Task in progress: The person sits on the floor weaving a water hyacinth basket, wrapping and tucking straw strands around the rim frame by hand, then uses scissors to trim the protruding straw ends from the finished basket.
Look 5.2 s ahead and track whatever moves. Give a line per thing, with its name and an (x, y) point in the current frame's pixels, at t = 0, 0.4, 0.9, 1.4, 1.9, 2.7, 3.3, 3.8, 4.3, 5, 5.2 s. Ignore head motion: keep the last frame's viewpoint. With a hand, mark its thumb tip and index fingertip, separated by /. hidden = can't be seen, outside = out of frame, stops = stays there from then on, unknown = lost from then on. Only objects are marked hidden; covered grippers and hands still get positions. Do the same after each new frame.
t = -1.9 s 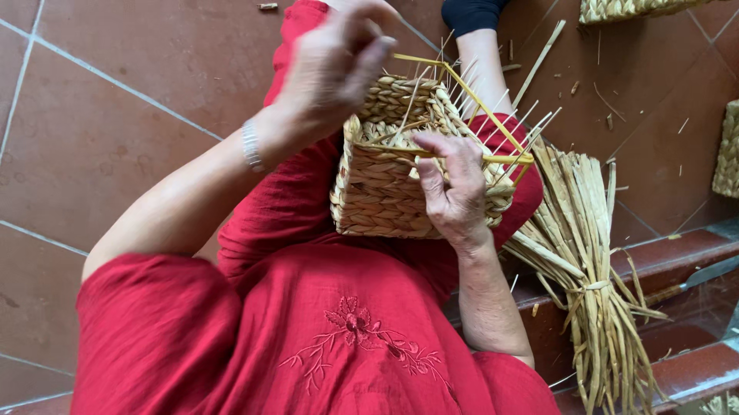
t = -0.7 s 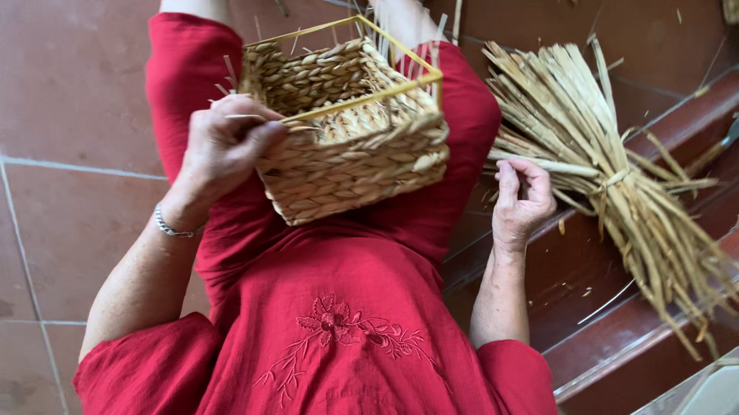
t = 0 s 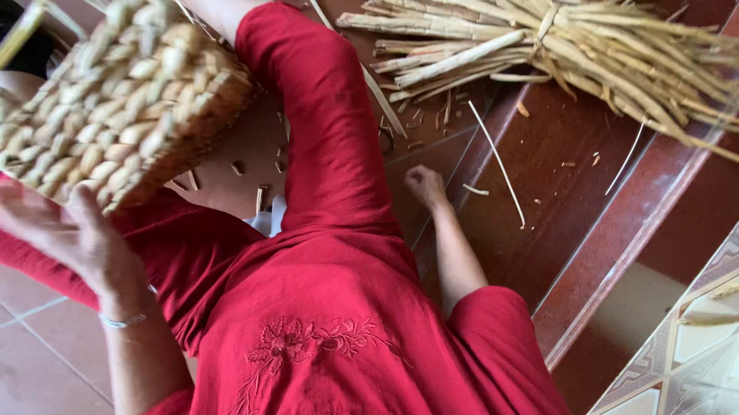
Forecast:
woven water hyacinth basket with yellow rim frame: (121, 104) (121, 103) (154, 64) (160, 87) (128, 116) (118, 118) (121, 113) (140, 119) (170, 104) (160, 105) (156, 105)
dark metal scissors: (385, 136) (388, 138) (387, 93) (385, 11) (147, 104) (132, 103) (140, 61) (290, 75) (294, 102) (261, 163) (261, 165)
left hand: (84, 171)/outside (120, 172)/(20, 151) (176, 157)/(56, 138) (163, 186)/(107, 172) (167, 194)/(107, 184) (166, 199)/(102, 190) (160, 202)/(99, 190) (98, 99)/(109, 118) (150, 73)/(149, 110) (150, 79)/(166, 66) (152, 74)/(172, 85)
right hand: (395, 166)/(398, 159) (376, 134)/(382, 126) (319, 86)/(336, 84) (344, 21)/outside (149, 154)/(82, 80) (124, 160)/(56, 89) (97, 126)/(71, 62) (241, 120)/(241, 81) (246, 143)/(242, 103) (250, 180)/(199, 163) (249, 181)/(198, 164)

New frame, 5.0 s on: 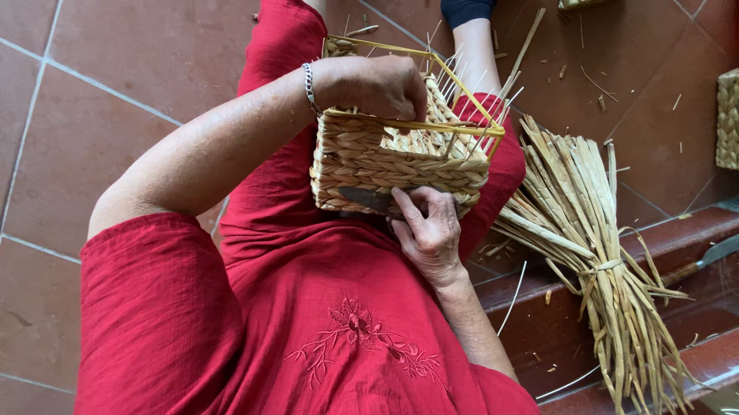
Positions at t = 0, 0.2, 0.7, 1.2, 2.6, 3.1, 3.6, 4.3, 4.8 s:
woven water hyacinth basket with yellow rim frame: (402, 136) (403, 136) (406, 129) (398, 114) (386, 109) stops
dark metal scissors: (390, 205) (389, 205) (389, 189) stops
left hand: (410, 118)/(421, 118) (424, 125)/(413, 130) (417, 118)/(441, 107) (376, 134)/(383, 117) (384, 92)/(377, 83) (360, 97)/(378, 98) (362, 105)/(381, 103) (363, 108)/(380, 110) (345, 80)/(346, 72)
right hand: (395, 221)/(396, 192) (395, 220)/(395, 192) (443, 146)/(427, 145) (449, 136)/(452, 127) (379, 131)/(372, 106) (378, 125)/(373, 106) (375, 123)/(373, 106) (369, 122)/(372, 111) (388, 126)/(404, 73)

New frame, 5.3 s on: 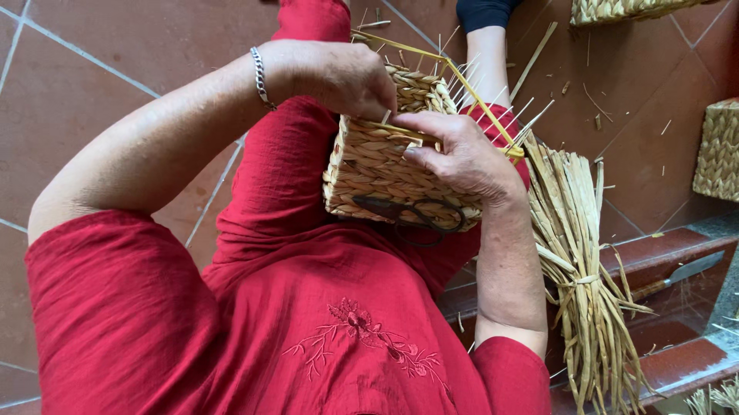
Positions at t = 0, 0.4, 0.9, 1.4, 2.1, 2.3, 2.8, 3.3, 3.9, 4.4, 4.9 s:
woven water hyacinth basket with yellow rim frame: (411, 138) (408, 139) (408, 141) (414, 144) (417, 160) (414, 159) (408, 151) (416, 156) (415, 151) (387, 26) (393, 30)
dark metal scissors: (406, 212) (406, 212) (406, 212) (406, 212) (427, 244) (431, 211) (417, 195) (532, 199) (511, 193) (485, 73) (443, 39)
left hand: (376, 110)/(388, 106) (362, 109)/(352, 95) (345, 101)/(338, 90) (365, 103)/(372, 86) (398, 138)/(400, 139) (392, 137)/(403, 142) (403, 127)/(411, 134) (308, 131)/(312, 117) (340, 112)/(351, 92) (324, 71)/(331, 58) (332, 80)/(339, 66)
right hand: (406, 155)/(395, 116) (401, 151)/(399, 127) (393, 145)/(383, 125) (420, 230)/(432, 212) (403, 234)/(435, 193) (408, 202)/(444, 166) (399, 188)/(429, 143) (508, 173)/(540, 164) (502, 167)/(506, 150) (486, 76)/(474, 65) (419, 105)/(436, 65)

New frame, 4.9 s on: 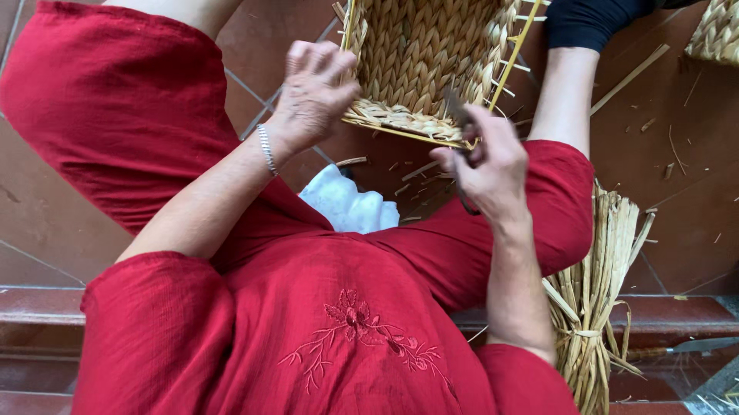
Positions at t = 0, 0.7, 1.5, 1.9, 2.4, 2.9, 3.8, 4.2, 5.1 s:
woven water hyacinth basket with yellow rim frame: (433, 55) (436, 37) (432, 36) (429, 48) (429, 48) (430, 46) (429, 29) (431, 24) (428, 10)
dark metal scissors: (464, 148) (407, 117) (442, 97) (441, 113) (416, 102) (403, 93) (399, 90) (406, 41) (397, 11)
left hand: (349, 97)/(359, 85) (363, 82)/(361, 80) unknown
right hand: (440, 152)/(474, 108) (384, 140)/(392, 109) (419, 132)/(442, 87) (418, 133)/(435, 113) (386, 133)/(401, 94) (365, 115)/(391, 95) (360, 105)/(385, 80) (381, 44)/(390, 9) outside

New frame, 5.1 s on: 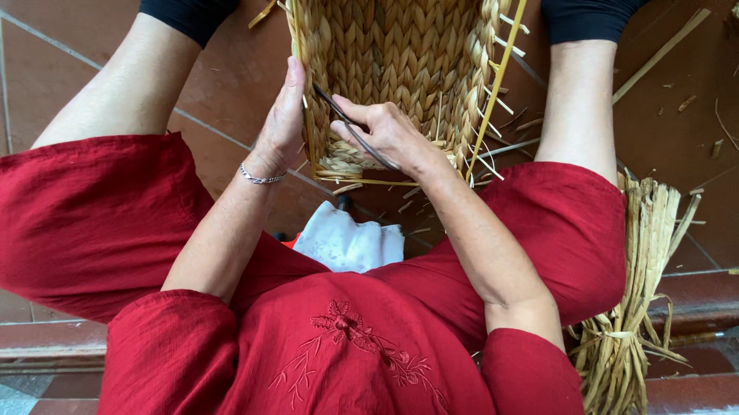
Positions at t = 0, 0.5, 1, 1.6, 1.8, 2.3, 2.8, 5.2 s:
woven water hyacinth basket with yellow rim frame: (398, 78) (399, 71) (398, 52) (395, 48) (394, 42) (393, 41) (393, 44) hidden
dark metal scissors: (352, 124) (377, 105) (355, 70) (362, 66) (357, 60) (349, 57) (362, 62) (305, 89)
left hand: (292, 43)/(338, 36) (276, 23)/(313, 14) outside outside outside outside outside unknown
right hand: (294, 109)/(291, 65) (314, 82)/(309, 52) (278, 24)/outside (300, 33)/(299, 8) (296, 26)/(299, 10) outside (272, 2)/outside outside

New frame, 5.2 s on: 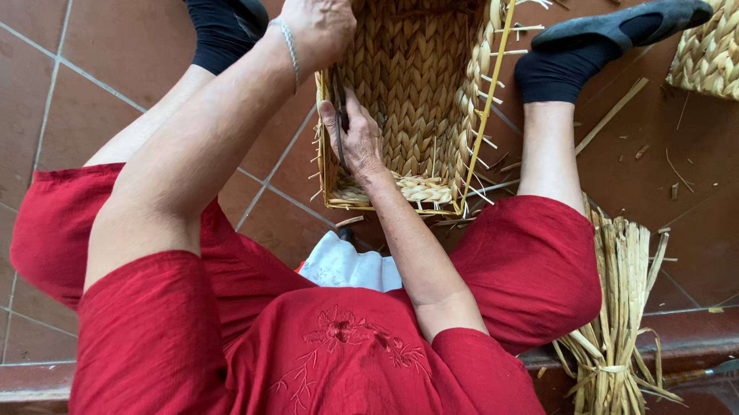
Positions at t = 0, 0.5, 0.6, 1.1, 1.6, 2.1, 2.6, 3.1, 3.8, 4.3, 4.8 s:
woven water hyacinth basket with yellow rim frame: hidden (412, 97) (411, 99) (407, 108) (409, 156) (421, 201) (371, 190) (372, 184) (375, 161) (375, 166) (371, 181)
dark metal scissors: (341, 115) (337, 112) (342, 113) (363, 149) (407, 204) (476, 240) (495, 244) (502, 285) (421, 271) (418, 274) (439, 306)
right hand: (276, 31)/(315, 16) (277, 23)/(303, 16) (283, 24)/(299, 25) (313, 98)/(336, 82) (377, 191)/(394, 160) (491, 234)/(460, 180) (522, 238)/(477, 172) (519, 274)/(489, 227) (448, 240)/(383, 231) (436, 254)/(381, 234) (439, 279)/(433, 243)

